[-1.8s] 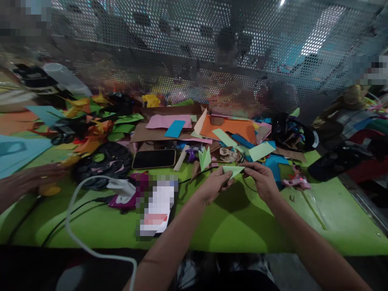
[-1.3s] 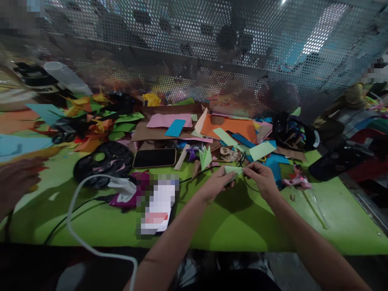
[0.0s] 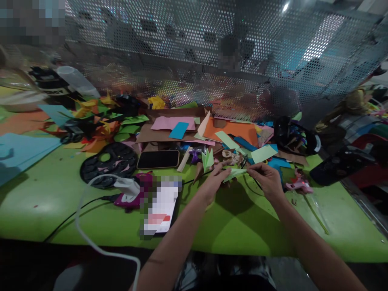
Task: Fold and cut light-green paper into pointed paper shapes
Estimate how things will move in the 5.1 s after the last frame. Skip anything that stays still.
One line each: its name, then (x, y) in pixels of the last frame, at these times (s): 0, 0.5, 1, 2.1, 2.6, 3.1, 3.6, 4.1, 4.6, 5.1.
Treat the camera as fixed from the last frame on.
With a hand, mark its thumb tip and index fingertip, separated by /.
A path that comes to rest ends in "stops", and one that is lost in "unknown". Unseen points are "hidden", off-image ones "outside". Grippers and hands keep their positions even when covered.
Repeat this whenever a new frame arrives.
left hand: (233, 169)/(233, 163) (236, 173)/(236, 168) (238, 175)/(237, 172) (238, 173)/(238, 174) (236, 169)/(234, 173) (238, 180)/(240, 179) (236, 178)/(236, 179) (245, 181)/(244, 181) (243, 179)/(238, 182) (235, 171)/(230, 178)
right hand: (247, 171)/(247, 170) (249, 168)/(250, 171) (242, 175)/(241, 172) (241, 174)/(244, 173) (241, 174)/(242, 177) (243, 174)/(243, 176) (239, 177)/(240, 175) (242, 173)/(248, 176) (253, 166)/(251, 162) (246, 171)/(247, 163)

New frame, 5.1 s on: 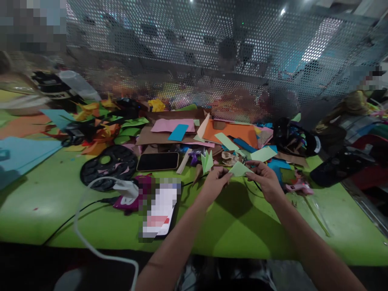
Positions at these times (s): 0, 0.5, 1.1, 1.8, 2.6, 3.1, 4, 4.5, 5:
light-green paper being folded: (239, 169) (239, 165) (238, 170) (245, 168) (231, 170) (241, 171) stops
pointed light-green folded paper: (207, 162) (207, 162) (207, 162) (208, 162) (232, 182) stops
left hand: (235, 172)/(229, 179) (232, 168)/(229, 167) (228, 167)/(229, 173) (206, 168)/(201, 164) (227, 172)/(224, 164) (229, 168)/(233, 170) (227, 169)/(230, 167) stops
right hand: (246, 172)/(246, 164) (245, 173)/(247, 171) (241, 178)/(240, 173) (246, 173)/(245, 168) (239, 183)/(236, 182) (244, 175)/(243, 175) (243, 174)/(239, 170) (241, 175)/(240, 173) (240, 177)/(238, 174)

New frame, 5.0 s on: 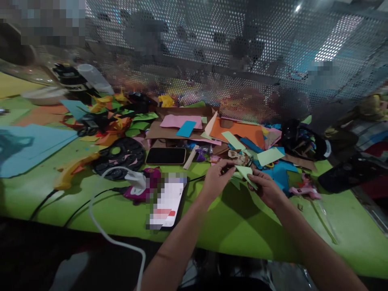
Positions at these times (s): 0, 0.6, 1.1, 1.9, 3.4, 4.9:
left hand: (235, 168)/(238, 166) (235, 169)/(238, 166) (235, 167)/(237, 167) (229, 172)/(229, 173) (235, 172)/(245, 167) (241, 175)/(243, 171)
right hand: (247, 176)/(245, 173) (248, 175)/(246, 172) (248, 175)/(246, 171) (254, 170)/(254, 167) (248, 175)/(247, 176) (252, 171)/(253, 172)

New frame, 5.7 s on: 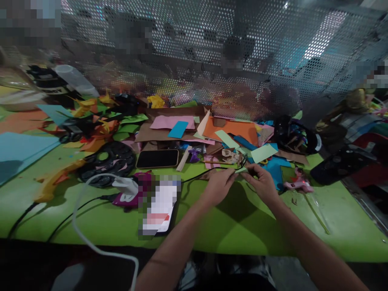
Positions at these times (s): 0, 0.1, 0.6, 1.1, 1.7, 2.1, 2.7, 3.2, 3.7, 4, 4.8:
light-green paper being folded: (241, 171) (240, 170) (239, 169) (234, 167) (237, 169) (236, 167) (238, 164) (241, 162) (240, 167) (239, 166) (235, 167)
left hand: (237, 173)/(234, 181) (234, 171)/(231, 179) (234, 170)/(230, 179) (234, 165)/(233, 168) (236, 168)/(236, 171) (234, 169)/(237, 166) (230, 168)/(231, 175) (228, 167)/(228, 175) (226, 167)/(225, 176) stops
right hand: (241, 173)/(243, 174) (241, 174)/(242, 175) (241, 174)/(247, 180) (244, 174)/(242, 165) (243, 176)/(244, 168) (244, 174)/(246, 168) (248, 170)/(251, 166) (252, 167)/(257, 163) (248, 172)/(249, 164) (247, 171)/(248, 165) (245, 170)/(249, 170)

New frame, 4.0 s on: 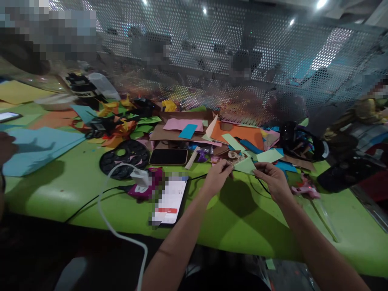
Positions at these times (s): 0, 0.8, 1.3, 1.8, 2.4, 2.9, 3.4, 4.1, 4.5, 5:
light-green paper being folded: (245, 166) (241, 167) (240, 171) (243, 171) (244, 169) (248, 173) (245, 179) (248, 202) (234, 197) (231, 197)
left hand: (232, 166)/(230, 172) (230, 167)/(228, 173) (227, 169)/(226, 173) (234, 171)/(235, 173) (235, 172)/(236, 172) (237, 169)/(236, 162) (250, 181)/(248, 179) (230, 208)/(243, 202) (230, 204)/(234, 205) (227, 207)/(233, 206)
right hand: (253, 171)/(253, 166) (250, 171)/(254, 171) (249, 172)/(250, 170) (249, 173)/(251, 172) (251, 173)/(251, 160) (259, 174)/(257, 173) (253, 178)/(246, 172) (247, 196)/(241, 183) (238, 175)/(234, 170) (230, 165)/(229, 164)

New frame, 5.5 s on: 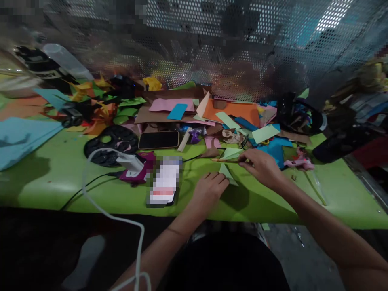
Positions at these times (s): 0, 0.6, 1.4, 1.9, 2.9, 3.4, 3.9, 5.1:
light-green paper being folded: (227, 173) (224, 170) (222, 169) (222, 169) (222, 168) (222, 171) (221, 173) (219, 170)
thin wooden stick: (230, 160) (235, 178) (232, 178) (233, 178) (232, 182) (230, 180) (230, 181) (229, 177)
left hand: (224, 184)/(226, 186) (224, 182)/(229, 179) (224, 183)/(227, 184) (226, 182)/(227, 182) (223, 182)/(226, 182) (222, 190)/(229, 181) (228, 197)/(231, 183) (230, 191)/(229, 176)
right hand: (240, 161)/(239, 163) (242, 180)/(240, 182) (237, 181)/(235, 182) (237, 180)/(236, 182) (240, 183)/(236, 184) (236, 179)/(236, 182) (235, 181)/(236, 183) (237, 190)/(230, 180)

